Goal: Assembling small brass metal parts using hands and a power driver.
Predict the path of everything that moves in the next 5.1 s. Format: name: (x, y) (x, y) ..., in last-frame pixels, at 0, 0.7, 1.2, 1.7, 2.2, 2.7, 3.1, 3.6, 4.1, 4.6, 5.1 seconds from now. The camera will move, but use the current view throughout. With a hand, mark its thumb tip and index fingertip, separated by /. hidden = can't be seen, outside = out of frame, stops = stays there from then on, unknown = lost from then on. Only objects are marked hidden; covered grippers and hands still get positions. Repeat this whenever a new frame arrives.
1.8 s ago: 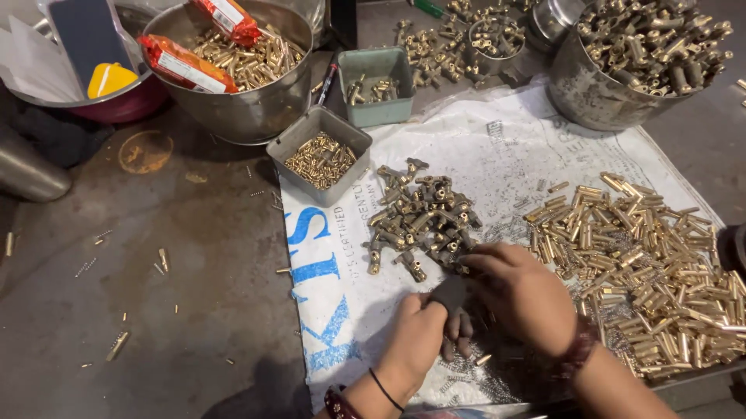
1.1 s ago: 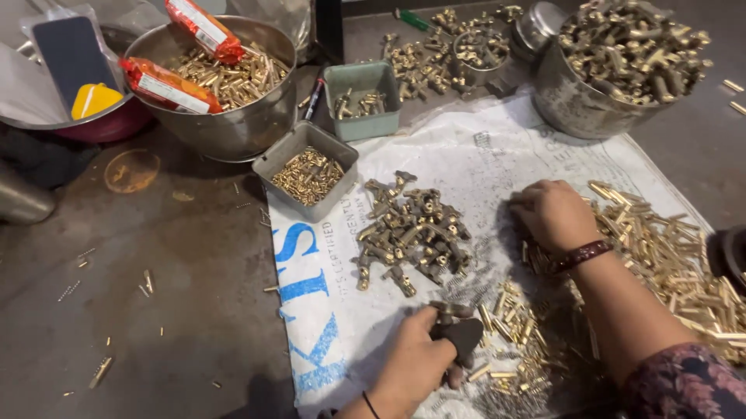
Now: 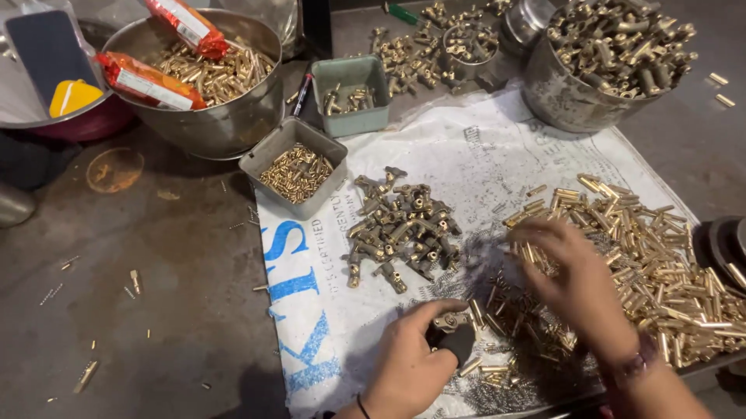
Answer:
brass valve fitting: (451, 320) (454, 333) (459, 341) (457, 354) (439, 333) hidden hidden hidden hidden hidden hidden
brass valve fitting: hidden hidden hidden hidden hidden hidden hidden (439, 312) (445, 312) (437, 341) (430, 309)
left hand: (453, 342)/(462, 312) (461, 351)/(465, 327) (470, 365)/(478, 352) (455, 336)/(470, 350) (437, 301)/(454, 336) (438, 309)/(455, 331) (445, 321)/(458, 328) (457, 336)/(463, 321) (460, 333)/(458, 313) (461, 345)/(461, 319) (448, 321)/(451, 308)
right hand: (509, 263)/(508, 246) (490, 313)/(481, 296) (482, 331)/(482, 320) (527, 265)/(523, 249) (494, 294)/(491, 278) (458, 348)/(461, 330) (459, 264)/(459, 247) (452, 237)/(449, 220) (473, 269)/(470, 254) (486, 342)/(470, 315) (474, 318)/(478, 299)

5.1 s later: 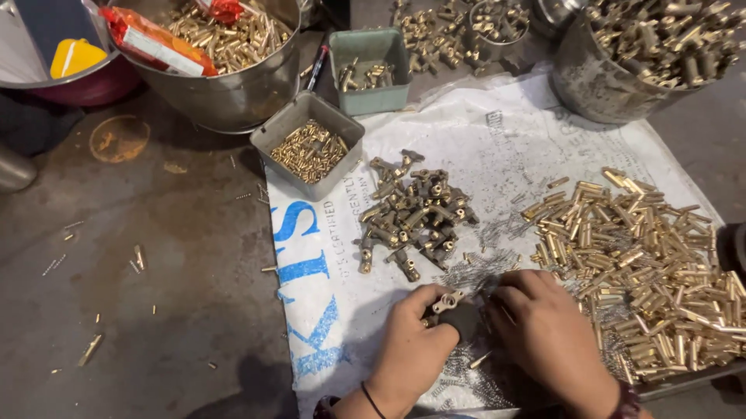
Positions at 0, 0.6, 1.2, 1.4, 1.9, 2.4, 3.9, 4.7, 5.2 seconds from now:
brass valve fitting: (446, 303) (472, 328) (463, 323) (460, 322) (452, 319) (443, 317) (142, 253) stops
left hand: (463, 316)/(466, 302) (476, 345)/(477, 323) (489, 348)/(495, 355) (475, 327)/(488, 334) (446, 290)/(468, 318) (430, 290)/(449, 314) (360, 261)/(344, 250) (472, 343)/(469, 327) (458, 342)/(459, 324)
right hand: (489, 314)/(493, 294) (507, 316)/(496, 302) (496, 356)/(494, 332) (499, 308)/(488, 287) (467, 261)/(470, 249) (472, 327)/(472, 310) (536, 284)/(538, 266) (498, 259)/(506, 249) (490, 330)/(485, 311)

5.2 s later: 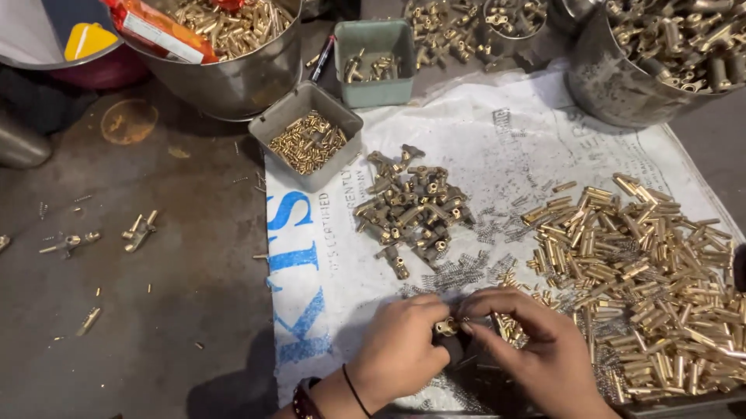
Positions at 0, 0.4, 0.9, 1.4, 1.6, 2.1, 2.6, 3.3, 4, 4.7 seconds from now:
handful of brass valve fittings: (446, 327) (452, 338) (452, 327) (447, 326) (448, 324) (450, 326) (455, 328) (442, 328) (430, 328) hidden
short brass pin: hidden hidden hidden hidden (619, 196) (482, 163) stops
left hand: (440, 347)/(444, 329) (443, 356)/(451, 332) (453, 340)/(443, 322) (448, 342)/(452, 316) (456, 341)/(454, 318) (460, 343)/(456, 325) (447, 352)/(467, 325) (469, 351)/(476, 360) (433, 296)/(444, 329) (432, 300)/(440, 320)
right hand: (475, 338)/(472, 318) (502, 304)/(504, 285) (542, 271)/(542, 253) (530, 245)/(528, 232) (587, 180)/(589, 160) (558, 197)/(569, 188) (486, 318)/(477, 307) (500, 344)/(493, 322) (529, 260)/(537, 248) (449, 342)/(453, 329)

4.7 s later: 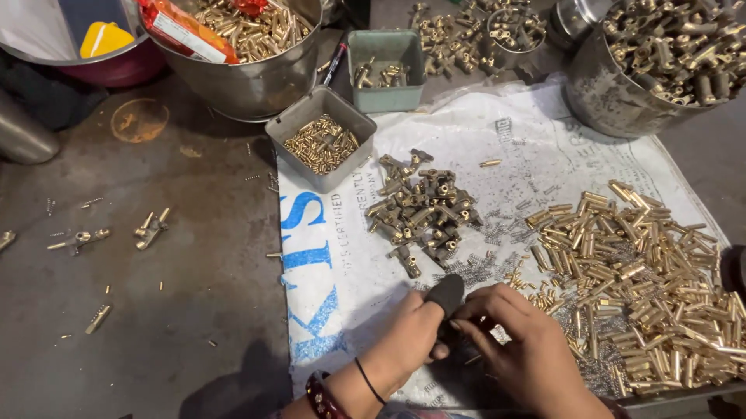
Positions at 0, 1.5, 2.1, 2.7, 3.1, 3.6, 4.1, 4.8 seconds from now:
handful of brass valve fittings: hidden (461, 299) (454, 306) (458, 298) (462, 309) (463, 309) (461, 304) (476, 324)
short brass pin: (491, 163) (491, 163) (491, 163) (491, 163) (501, 147) (492, 149) stops
left hand: (444, 293)/(452, 313) (477, 314)/(467, 313) (465, 321)/(468, 297) (472, 318)/(477, 301) (476, 321)/(480, 308) (465, 332)/(479, 310) (462, 328)/(470, 303) (478, 350)/(488, 338)
right hand: (464, 332)/(468, 319) (502, 215)/(496, 201) (489, 306)/(486, 295) (510, 177)/(506, 160) (521, 150)/(529, 131) (542, 220)/(534, 209) (524, 269)/(512, 259) (500, 315)/(495, 314)

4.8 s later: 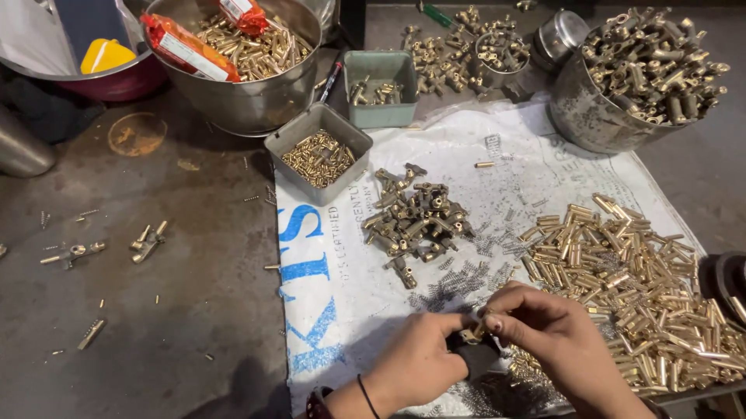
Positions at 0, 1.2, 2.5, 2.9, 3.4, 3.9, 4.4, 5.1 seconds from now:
handful of brass valve fittings: (473, 334) (435, 326) (437, 326) (444, 336) (440, 320) (436, 303) (430, 319) (430, 318)
left hand: (476, 360)/(485, 347) (431, 279)/(452, 323) (428, 287)/(451, 321) (441, 298)/(454, 312) (458, 309)/(469, 332) (447, 318)/(449, 285) (465, 315)/(474, 304) (458, 315)/(454, 295)
right hand: (496, 324)/(491, 323) (487, 279)/(494, 265) (476, 303)/(474, 286) (468, 337)/(470, 318) (455, 259)/(464, 248) (459, 306)/(465, 295) (539, 208)/(539, 198) (498, 232)/(495, 218)

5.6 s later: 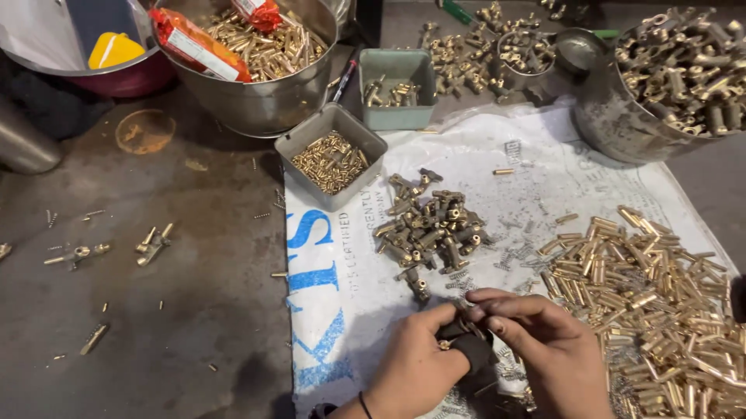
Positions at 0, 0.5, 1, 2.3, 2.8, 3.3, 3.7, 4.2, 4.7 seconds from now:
handful of brass valve fittings: (457, 329) (469, 333) (454, 331) (463, 336) (470, 351) (459, 382) (444, 351) (435, 353) (445, 375)
left hand: (469, 349)/(474, 332) (484, 352)/(481, 336) (481, 338)/(482, 328) (478, 352)/(477, 336) (477, 368)/(489, 345) (478, 354)/(486, 357) (455, 305)/(470, 338) (439, 302)/(458, 328) (462, 321)/(477, 344)
right hand: (504, 323)/(499, 310) (494, 333)/(497, 329) (548, 289)/(557, 274) (509, 322)/(501, 303) (502, 335)/(502, 324) (502, 359)/(497, 338) (508, 349)/(503, 327) (496, 358)/(493, 336) (487, 363)/(491, 349)

